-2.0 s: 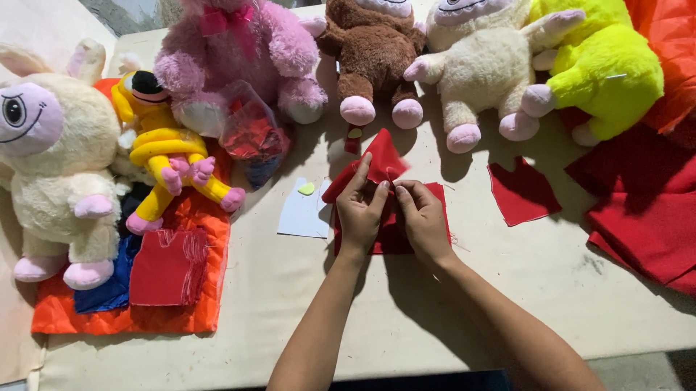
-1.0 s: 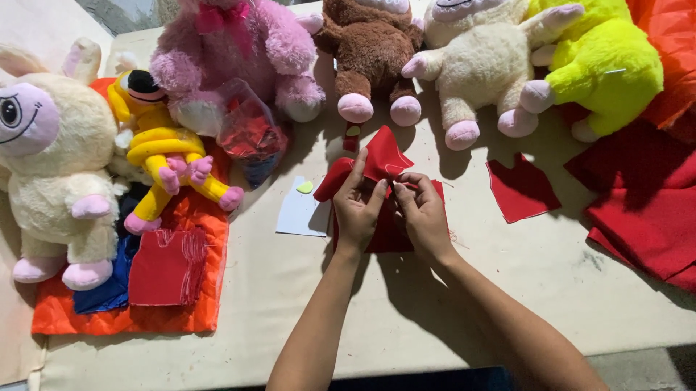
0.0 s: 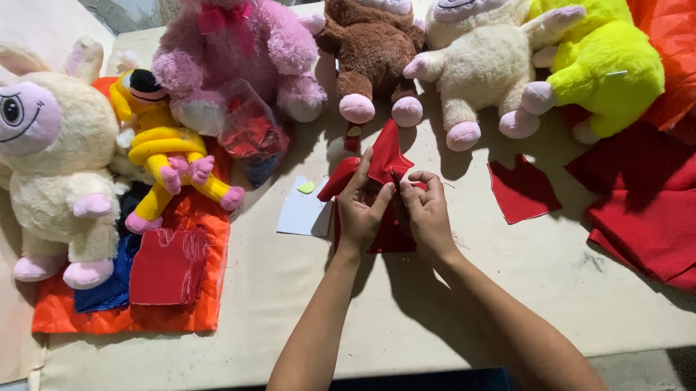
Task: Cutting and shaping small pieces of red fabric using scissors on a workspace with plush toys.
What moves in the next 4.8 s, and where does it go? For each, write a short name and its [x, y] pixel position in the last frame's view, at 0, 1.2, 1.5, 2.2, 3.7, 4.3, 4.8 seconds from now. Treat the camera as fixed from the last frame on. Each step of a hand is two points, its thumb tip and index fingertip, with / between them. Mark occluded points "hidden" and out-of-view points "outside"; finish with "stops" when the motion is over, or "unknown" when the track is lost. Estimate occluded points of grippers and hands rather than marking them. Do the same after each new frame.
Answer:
red fabric piece with white stitched seam: [377, 164] [394, 177] [376, 151] [388, 168] [400, 173] [400, 179] [406, 188]
small black thread snips: [396, 180] [444, 169] hidden hidden hidden hidden hidden
left hand: [389, 189]/[367, 154] [391, 185]/[386, 161] [370, 173]/[355, 147] [386, 182]/[369, 150] [394, 193]/[380, 152] [383, 202]/[376, 158] [386, 212]/[384, 166]
right hand: [406, 184]/[411, 179] [425, 165]/[429, 182] [405, 183]/[396, 200] [396, 185]/[387, 193] [400, 182]/[396, 190] [385, 195]/[398, 189] [391, 200]/[403, 197]

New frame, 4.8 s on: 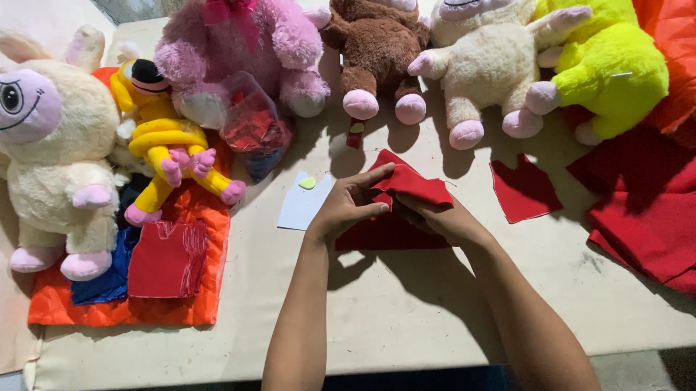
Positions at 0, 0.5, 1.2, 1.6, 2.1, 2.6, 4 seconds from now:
red fabric piece with white stitched seam: [410, 186] [416, 194] [408, 188] [414, 186] [406, 183] [397, 182] [384, 156]
small black thread snips: hidden hidden hidden [443, 169] [437, 173] [432, 159] [435, 161]
left hand: [389, 209]/[388, 163] [390, 225]/[399, 180] [376, 221]/[383, 167] [388, 221]/[394, 176] [264, 119]/[261, 108] [347, 165]/[357, 177] [376, 176]/[369, 151]
right hand: [394, 198]/[406, 195] [393, 209]/[399, 205] [407, 217]/[417, 226] [430, 173]/[430, 182] [413, 189]/[423, 190] [408, 170]/[422, 174] [413, 166]/[415, 165]

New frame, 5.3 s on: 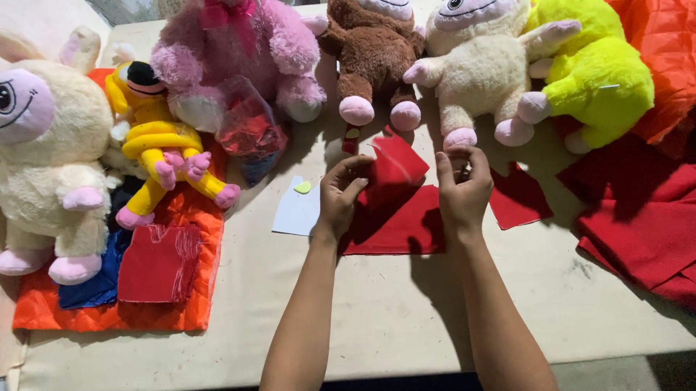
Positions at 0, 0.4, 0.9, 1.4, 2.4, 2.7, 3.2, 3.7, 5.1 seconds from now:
red fabric piece with white stitched seam: [391, 169] [369, 229] [369, 232] [369, 236] [375, 239] stops
small black thread snips: [461, 172] [442, 175] [419, 180] [417, 184] hidden hidden hidden hidden hidden
left hand: [367, 177]/[369, 158] [373, 179]/[376, 159] [380, 199]/[375, 186] [379, 201]/[388, 185] [392, 212]/[395, 189] [391, 212]/[395, 189] [391, 213]/[396, 189] [391, 214]/[396, 189] [390, 220]/[397, 190]
right hand: [442, 153]/[451, 151] [387, 200]/[383, 178] [393, 189]/[393, 186] [412, 181]/[405, 173] [410, 191]/[411, 208] [408, 193]/[412, 209] [409, 192]/[414, 207] [404, 193]/[408, 206] [389, 195]/[389, 167]

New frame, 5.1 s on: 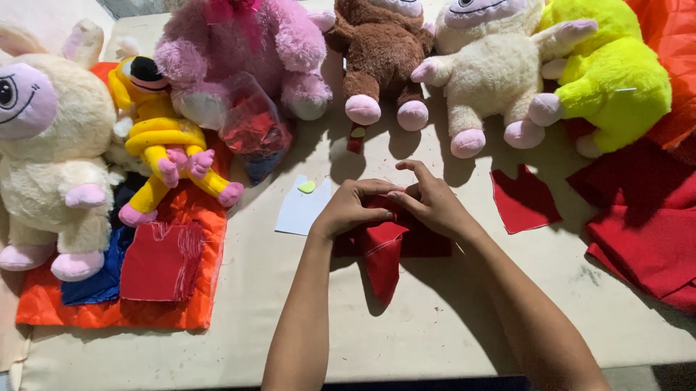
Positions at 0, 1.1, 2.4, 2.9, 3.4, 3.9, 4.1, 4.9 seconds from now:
red fabric piece with white stitched seam: [382, 245] [384, 240] [394, 245] [394, 245] [389, 239] [374, 231] [375, 231] [395, 193]
small black thread snips: hidden hidden hidden hidden [418, 182] [417, 185] [416, 184] [429, 172]
tiny red fabric scrap: hidden hidden hidden [405, 182] [391, 169] [263, 135] hidden hidden
left hand: [396, 221]/[403, 192] [385, 201]/[395, 187] [398, 218]/[406, 192] [396, 213]/[402, 182] [392, 199]/[389, 164] [272, 123]/[274, 109] [238, 92]/[241, 85] [364, 174]/[353, 169]
right hand: [395, 196]/[396, 167] [421, 188]/[416, 198] [404, 201]/[404, 206] [408, 190]/[404, 198] [397, 198]/[398, 193] [399, 205]/[397, 198] [400, 201]/[397, 197] [413, 185]/[418, 194]

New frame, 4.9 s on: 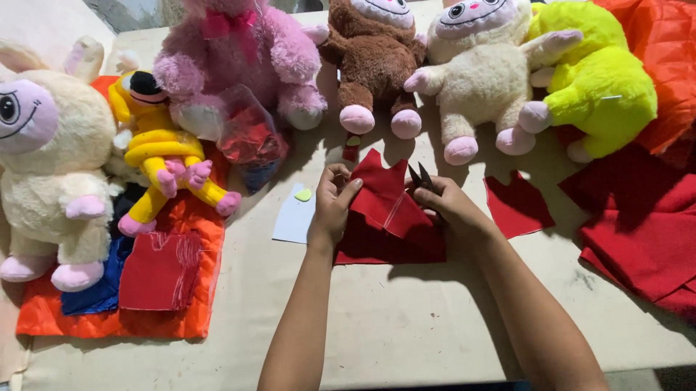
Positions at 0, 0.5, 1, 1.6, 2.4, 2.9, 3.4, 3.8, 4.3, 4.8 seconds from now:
red fabric piece with white stitched seam: [389, 200] [401, 201] [414, 194] [379, 200] [383, 202] [387, 206] stops
small black thread snips: [422, 179] [431, 170] [434, 167] [424, 185] [408, 192] [406, 193] [404, 194] hidden hidden hidden
left hand: [359, 182]/[348, 177] [356, 176]/[373, 158] [383, 194]/[396, 170] [379, 193]/[374, 164] [384, 204]/[384, 182] [391, 215]/[390, 183] [391, 214]/[388, 181] [393, 217]/[392, 183] stops
right hand: [407, 192]/[412, 201] [410, 186]/[408, 180] [416, 168]/[404, 161] [406, 200]/[407, 195] [419, 191]/[423, 215] [413, 197]/[416, 214] [414, 196]/[412, 209] [413, 197]/[411, 207] [409, 194]/[412, 214] [412, 200]/[413, 212]

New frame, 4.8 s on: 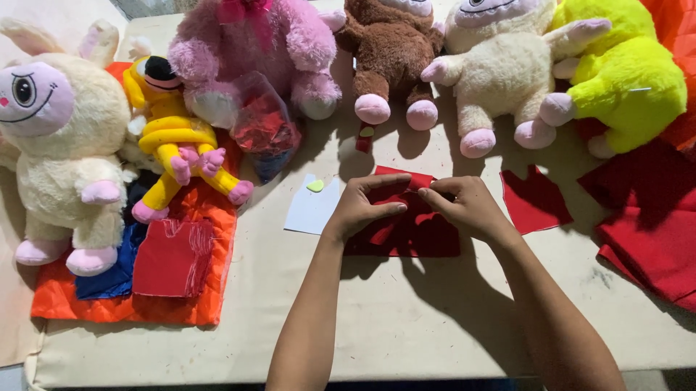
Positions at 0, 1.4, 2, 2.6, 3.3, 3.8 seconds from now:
right hand: [427, 194]/[427, 205] [422, 193]/[433, 212] [430, 197]/[440, 222] [424, 201]/[417, 207] [415, 202]/[410, 206] [409, 199]/[405, 206]

